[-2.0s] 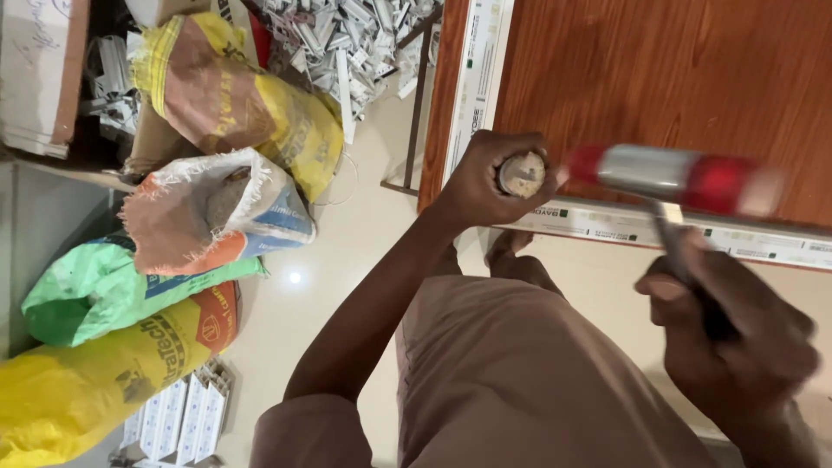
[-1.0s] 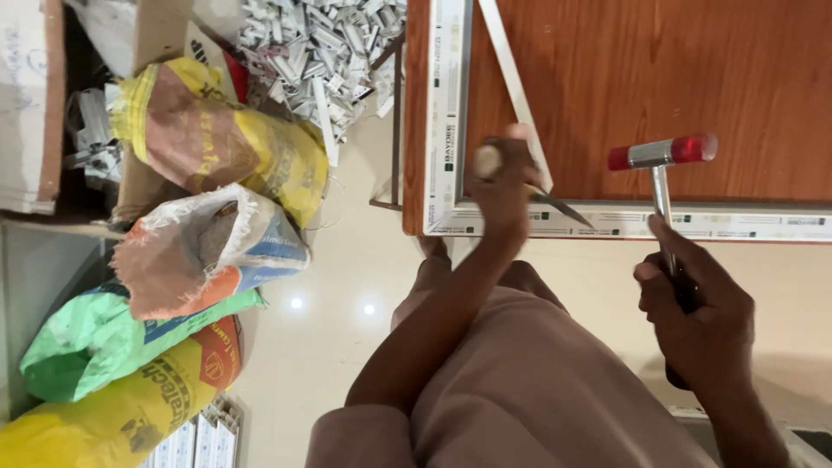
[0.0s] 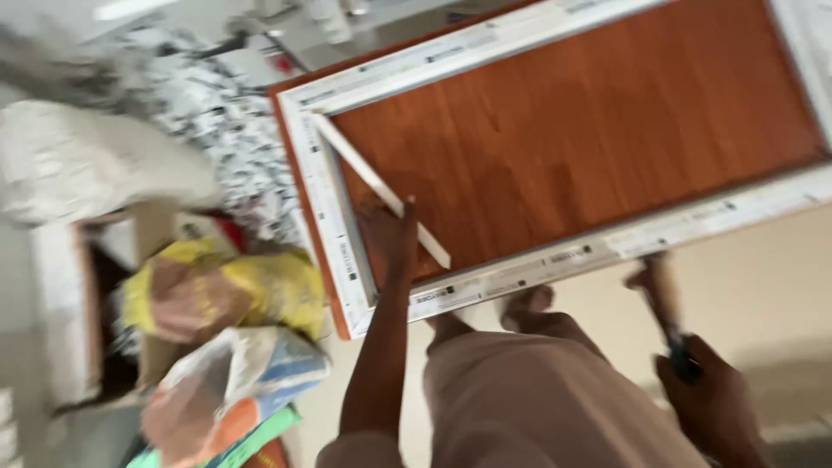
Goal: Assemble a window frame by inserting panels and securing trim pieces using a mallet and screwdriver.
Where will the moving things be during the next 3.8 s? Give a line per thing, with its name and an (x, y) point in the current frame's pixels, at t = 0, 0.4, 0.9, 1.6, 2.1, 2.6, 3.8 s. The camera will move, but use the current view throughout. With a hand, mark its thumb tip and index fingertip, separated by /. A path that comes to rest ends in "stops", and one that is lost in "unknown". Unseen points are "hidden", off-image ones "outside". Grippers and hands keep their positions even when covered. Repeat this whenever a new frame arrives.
red-tipped mallet: (653, 306) (754, 303) (785, 309) outside outside outside hidden
wooden-handled chisel: (666, 306) (768, 312) (795, 319) outside outside outside outside
white trim strip: (382, 190) (399, 128) (488, 93) (641, 18) outside (767, 106) (793, 119)
left hand: (410, 201)/(383, 207) (437, 154)/(420, 154) (540, 113)/(523, 114) (729, 40)/(703, 33) outside outside (819, 153)/(797, 145)
right hand: (655, 358)/(668, 359) (764, 361)/(784, 373) (794, 358)/(812, 371) outside outside outside outside

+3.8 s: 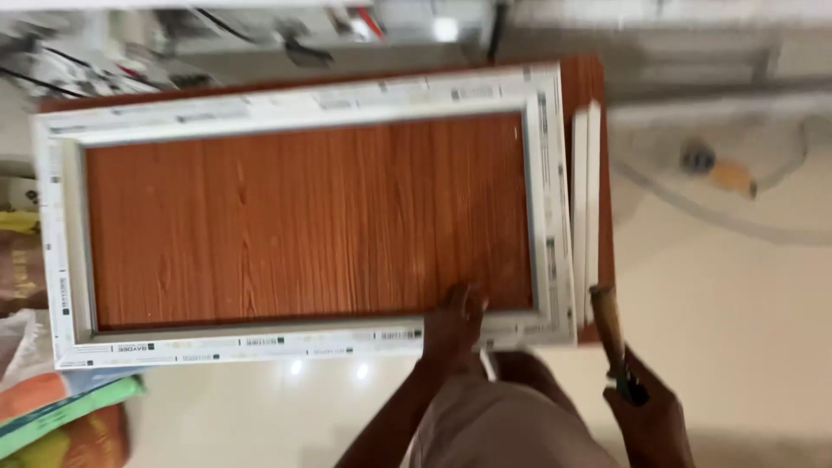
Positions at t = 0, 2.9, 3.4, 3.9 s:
wooden-handled chisel: (610, 333) hidden hidden (552, 255)
left hand: (481, 298)/(474, 284) (543, 375)/(529, 365) (525, 454)/(534, 431) outside

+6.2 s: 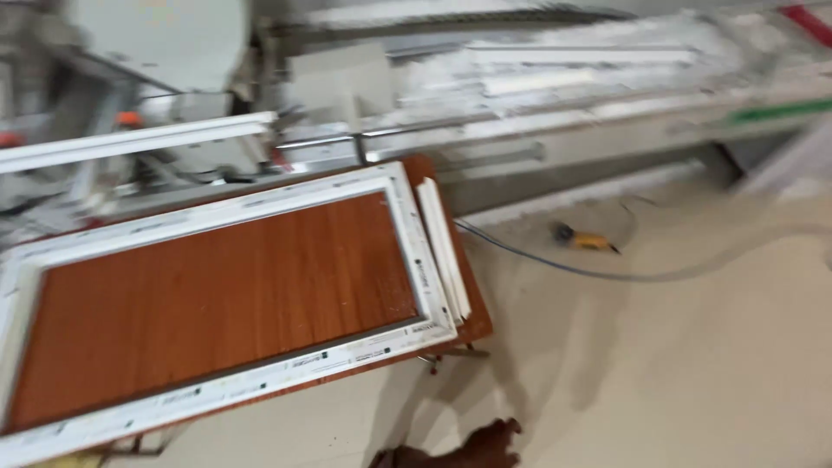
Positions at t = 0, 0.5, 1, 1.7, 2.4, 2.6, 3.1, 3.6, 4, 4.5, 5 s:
black air blow gun with blue hose: hidden hidden hidden (342, 222) (332, 212) (336, 218) (343, 193) (338, 164) (374, 154) (353, 188) (362, 264)
left hand: (516, 461)/(517, 432) (509, 329)/(498, 314) (406, 236)/(372, 230) (367, 211)/(337, 221) (368, 205)/(340, 215) (371, 204)/(343, 216) (375, 210)/(346, 221) (369, 214)/(343, 227) (361, 217)/(339, 231) (330, 373)/(308, 374) outside

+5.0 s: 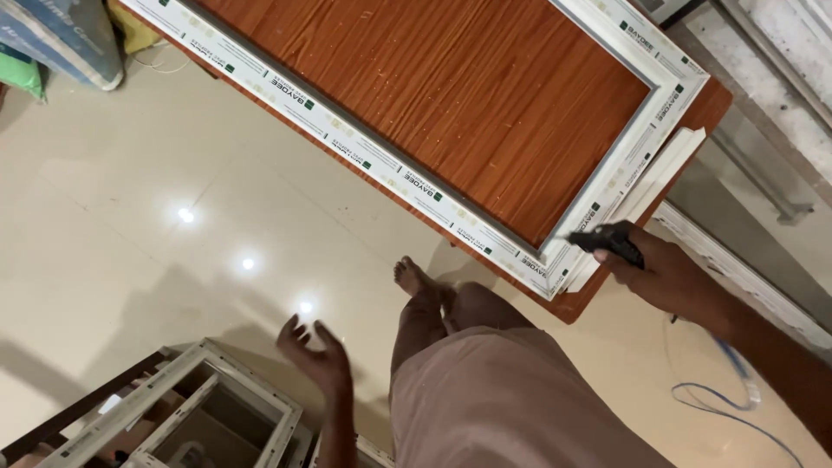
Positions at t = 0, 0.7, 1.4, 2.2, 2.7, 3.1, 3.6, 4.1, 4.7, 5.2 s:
black air blow gun with blue hose: (608, 242) (562, 238) (511, 215) (349, 96) outside outside outside (658, 14) outside outside
left hand: (316, 324)/(295, 317) (336, 241)/(320, 225) (284, 159)/(276, 148) outside outside outside outside outside outside outside
right hand: (593, 255)/(600, 253) (548, 239)/(555, 239) (495, 209)/(499, 205) (317, 73)/(354, 93) outside unknown

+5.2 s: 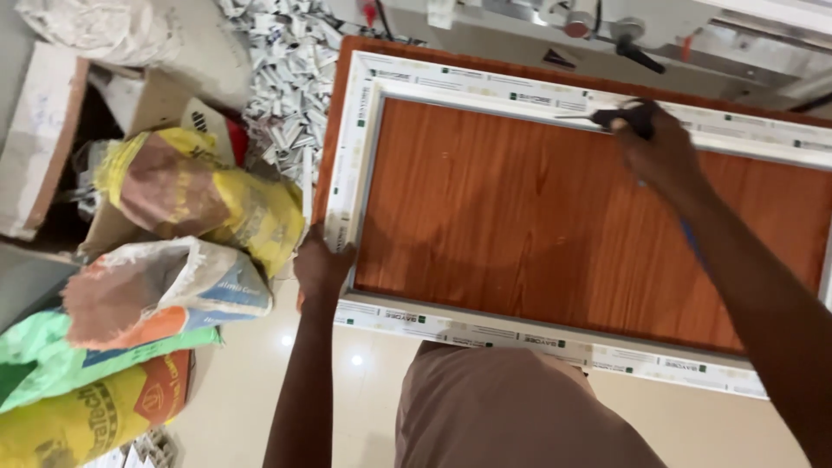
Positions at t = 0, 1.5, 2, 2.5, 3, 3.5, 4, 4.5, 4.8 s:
black air blow gun with blue hose: (624, 120) (387, 291) (597, 329) (611, 349) outside outside outside (522, 135) (492, 203)
left hand: (352, 246)/(322, 227) (357, 248)/(335, 239) (361, 232)/(337, 225) (366, 236)/(343, 222) (366, 247)/(339, 232) (366, 247)/(341, 229) (366, 253)/(336, 234) (370, 253)/(340, 230) (378, 183)/(370, 157)
right hand: (613, 124)/(616, 123) (384, 300)/(391, 289) (585, 342)/(591, 325) (609, 360)/(608, 332) outside outside outside (515, 137)/(522, 127) (485, 212)/(481, 202)

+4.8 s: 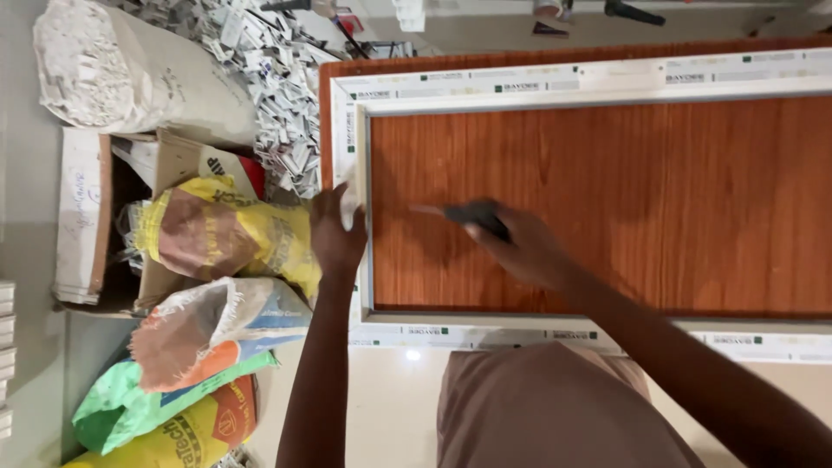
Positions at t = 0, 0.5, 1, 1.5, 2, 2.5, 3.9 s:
black air blow gun with blue hose: (477, 217) (641, 303) (607, 289) (576, 293) (582, 295) (579, 296) (470, 323)
left hand: (360, 208)/(345, 185) (357, 116)/(362, 110) (352, 114)/(353, 108) (322, 112)/(321, 104) (346, 110)/(345, 107) (299, 127)/(298, 130) (361, 247)/(334, 237)
right hand: (470, 229)/(466, 216) (631, 310)/(636, 294) (598, 301)/(607, 277) (569, 304)/(579, 281) (572, 307)/(585, 286) (572, 308)/(584, 283) (469, 336)/(470, 314)

